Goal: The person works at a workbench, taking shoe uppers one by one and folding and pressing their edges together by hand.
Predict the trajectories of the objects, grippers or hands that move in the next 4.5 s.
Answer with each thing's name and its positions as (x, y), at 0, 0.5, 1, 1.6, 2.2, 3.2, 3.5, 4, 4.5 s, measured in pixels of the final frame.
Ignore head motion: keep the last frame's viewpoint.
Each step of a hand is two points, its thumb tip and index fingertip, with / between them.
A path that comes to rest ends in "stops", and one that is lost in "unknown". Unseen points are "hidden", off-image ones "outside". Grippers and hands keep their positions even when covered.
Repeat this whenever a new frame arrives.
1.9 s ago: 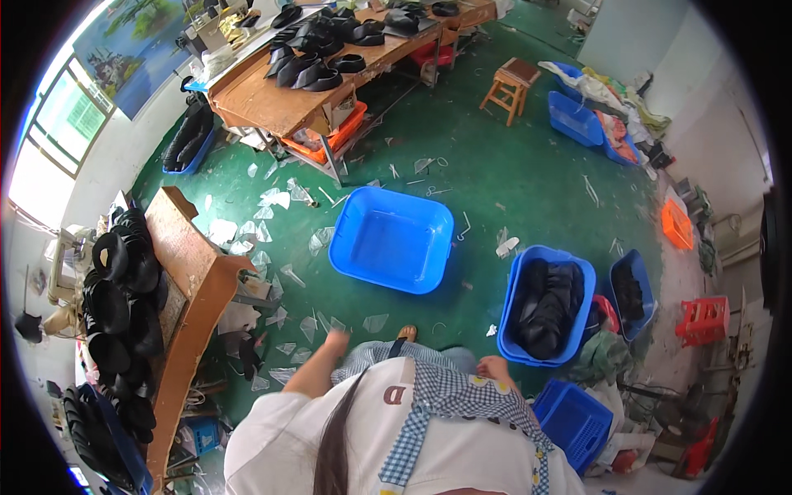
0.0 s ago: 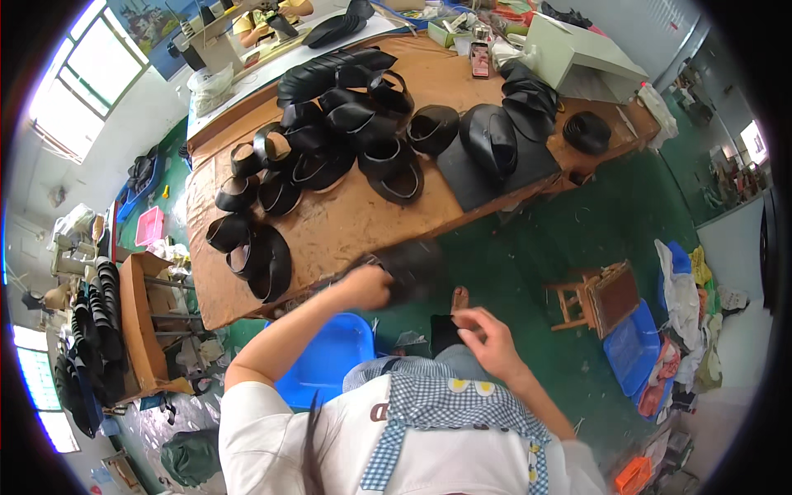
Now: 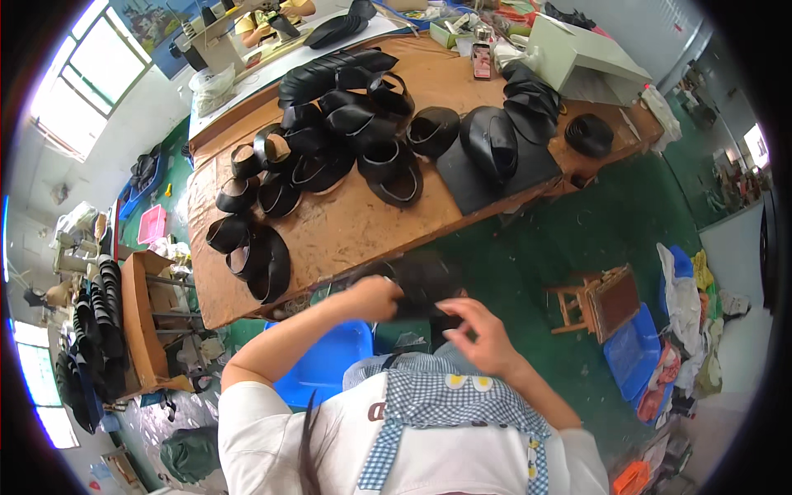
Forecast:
black leather shoe upper: (418, 285) (501, 273) (464, 214) (486, 208) (514, 133) (465, 133) (470, 130) (528, 136) (513, 183)
left hand: (387, 303)/(393, 298) (487, 276)/(475, 271) (478, 228)/(477, 223) (485, 196)/(481, 194) (493, 145)/(487, 146) (465, 149)/(462, 151) (467, 143)/(463, 145) (509, 145)/(503, 144) (508, 183)/(511, 171)
right hand: (452, 345)/(445, 319) (500, 274)/(491, 253) (492, 231)/(494, 221) (489, 194)/(495, 191) (495, 74)/(493, 75) (477, 61)/(480, 64) (484, 56)/(486, 58) (515, 146)/(484, 138) (519, 181)/(508, 186)

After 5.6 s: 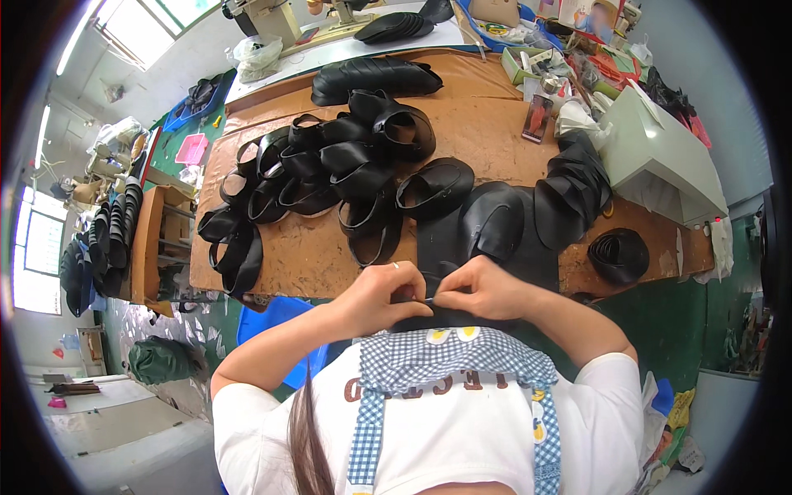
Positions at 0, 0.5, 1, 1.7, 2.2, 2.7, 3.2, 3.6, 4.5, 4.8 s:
black leather shoe upper: (436, 314) (446, 313) (452, 329) (435, 316) (428, 314) (440, 318) (447, 315) (444, 317) (447, 317) (456, 314)
left hand: (427, 312)/(419, 300) (434, 313)/(426, 299) (444, 322)/(435, 308) (449, 315)/(448, 304) (442, 310)/(435, 297) (440, 315)/(434, 301) (445, 309)/(438, 297) (445, 307)/(440, 294) (461, 309)/(458, 294) (470, 311)/(473, 296)
right hand: (442, 302)/(440, 304) (454, 299)/(452, 304) (449, 311)/(445, 318) (454, 301)/(452, 311) (454, 302)/(452, 309) (462, 301)/(458, 300) (460, 299)/(458, 303) (459, 294)/(454, 298) (472, 298)/(467, 303) (480, 298)/(472, 304)

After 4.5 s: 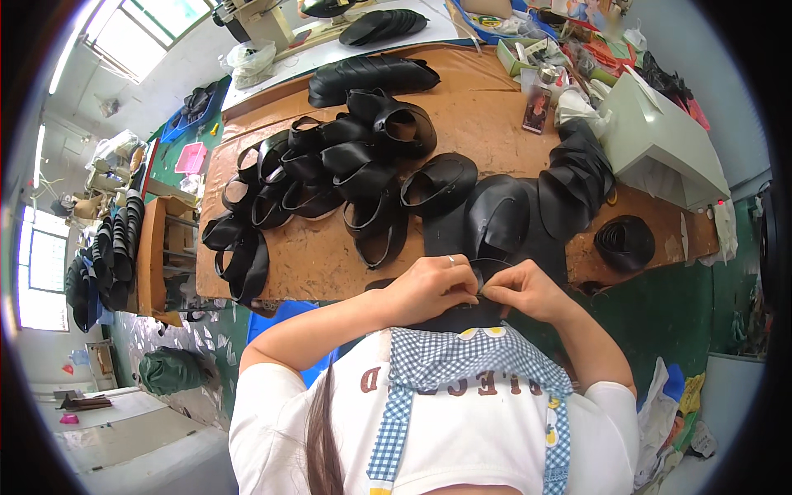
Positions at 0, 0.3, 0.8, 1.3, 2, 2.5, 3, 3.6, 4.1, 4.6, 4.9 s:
black leather shoe upper: (460, 314) (469, 311) (573, 233) (524, 233) (506, 182) (499, 189) stops
black leather shoe upper: (374, 215) (374, 215) (374, 215) (374, 215) (374, 215) (374, 225) (374, 247) (423, 299) (434, 309) (463, 324) (463, 321)
black leather shoe upper: (381, 245) (381, 245) (381, 245) (381, 245) (381, 245) (381, 245) (392, 225) (385, 241) stops
left hand: (473, 304)/(470, 290) (482, 306)/(484, 292) (465, 244)/(457, 219) (487, 240)/(486, 250) (417, 279)/(423, 282) (388, 216)/(374, 211) (365, 250)/(362, 238) (411, 299)/(407, 288) (425, 307)/(427, 299) (440, 323)/(450, 316) (435, 324)/(450, 314)
right hand: (483, 293)/(478, 299) (491, 293)/(484, 299) (565, 258)/(562, 253) (517, 269)/(526, 254) (490, 221)/(501, 215) (464, 256)/(473, 257) (449, 259)/(449, 253) (427, 304)/(417, 264) (448, 311)/(452, 292) (467, 326)/(462, 316) (463, 315)/(461, 312)

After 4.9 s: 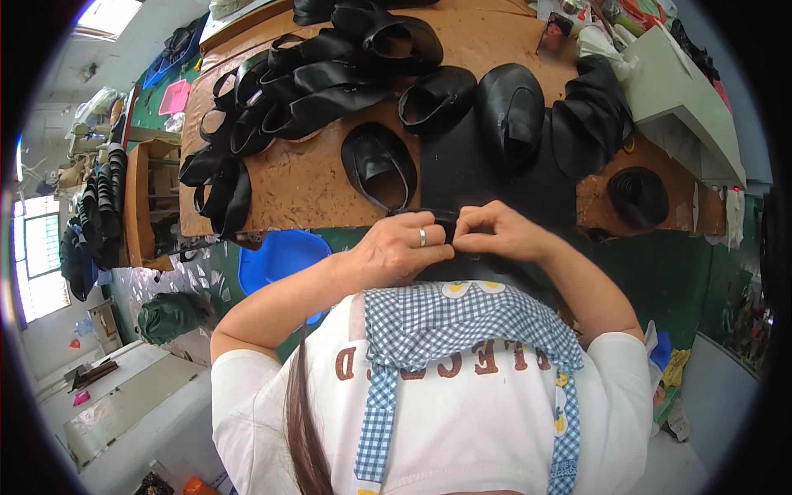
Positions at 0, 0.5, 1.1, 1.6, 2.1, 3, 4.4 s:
black leather shoe upper: (460, 260) (437, 256) (445, 254) (439, 253) (446, 255) (435, 259) (431, 265)
left hand: (428, 261)/(445, 252) (422, 259)/(420, 245) (433, 249)/(425, 236) (432, 253)/(425, 237) (438, 258)/(430, 240) (450, 249)/(441, 233) (436, 251)/(430, 237)
right hand: (461, 253)/(459, 249) (444, 248)/(440, 246) (435, 237)/(432, 243) (444, 239)/(443, 246) (459, 239)/(454, 245) (457, 232)/(453, 239) (451, 236)/(447, 240)

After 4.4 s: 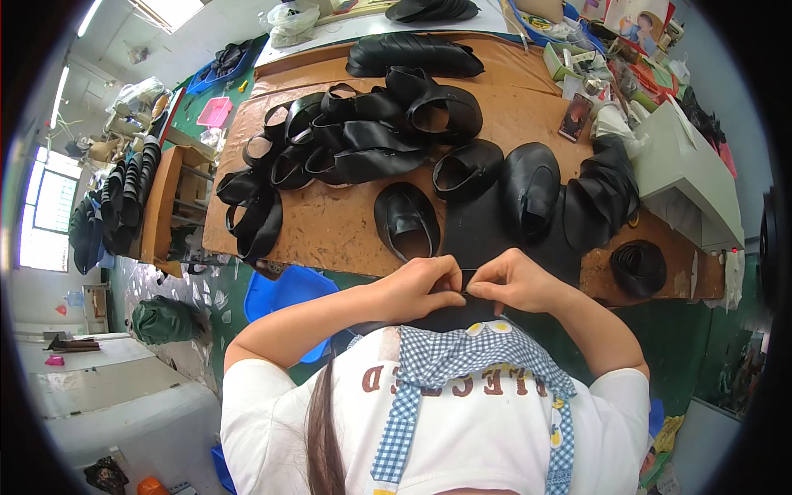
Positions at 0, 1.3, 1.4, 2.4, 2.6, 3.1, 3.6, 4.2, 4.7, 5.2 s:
black leather shoe upper: (452, 314) (462, 309) (463, 310) (527, 306) (538, 313) (514, 199) (516, 191) (531, 188) stops
black leather shoe upper: (468, 170) (468, 170) (468, 170) (468, 170) (468, 170) (468, 170) (460, 170) (457, 237) (443, 304) (458, 302)
left hand: (457, 303)/(453, 290) (469, 298)/(466, 284) (472, 300)/(469, 286) (520, 302)/(529, 293) (523, 314)/(536, 305) (483, 234)/(491, 214) (465, 193)/(449, 190) (430, 256)/(430, 254) (447, 312)/(443, 297) (458, 293)/(461, 285)
right hand: (472, 291)/(467, 295) (474, 289)/(470, 298) (477, 290)/(472, 298) (524, 299)/(517, 304) (530, 307)/(524, 312) (511, 233)/(518, 229) (515, 237)/(525, 224) (490, 243)/(491, 213) (459, 318)/(449, 259) (473, 308)/(479, 300)

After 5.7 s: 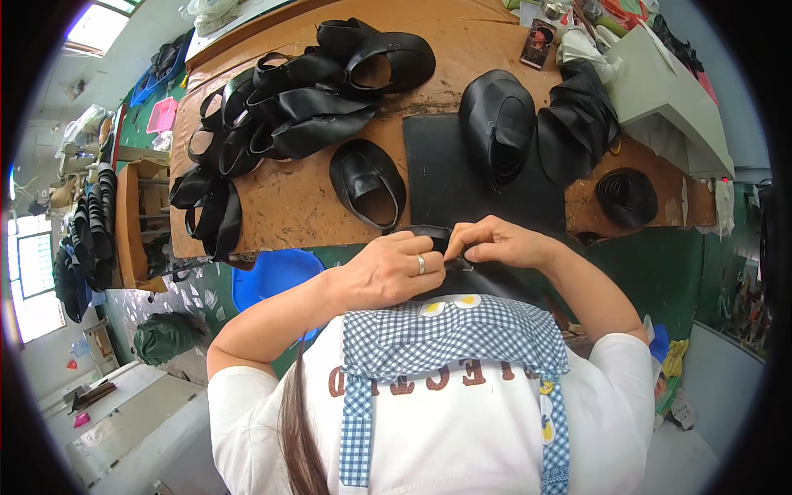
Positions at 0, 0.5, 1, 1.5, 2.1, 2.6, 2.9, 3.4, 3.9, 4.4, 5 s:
black leather shoe upper: (464, 270) (448, 280) (435, 279) (428, 276) (431, 279) (444, 280) (444, 278) (446, 273) (428, 268) (422, 263) (426, 271)
left hand: (425, 285)/(438, 273) (433, 278)/(428, 263) (424, 272)/(416, 261) (419, 271)/(408, 258) (426, 274)/(420, 257) (437, 273)/(430, 260) (441, 262)/(437, 246) (431, 267)/(427, 250) (443, 259)/(433, 248) (443, 250)/(434, 239) (425, 263)/(419, 247)
right hand: (460, 266)/(452, 262) (443, 268)/(440, 265) (436, 259)/(435, 263) (425, 256)/(423, 264) (443, 259)/(441, 264) (456, 256)/(452, 263) (456, 253)/(453, 259) (461, 250)/(457, 255) (454, 250)/(450, 249) stops

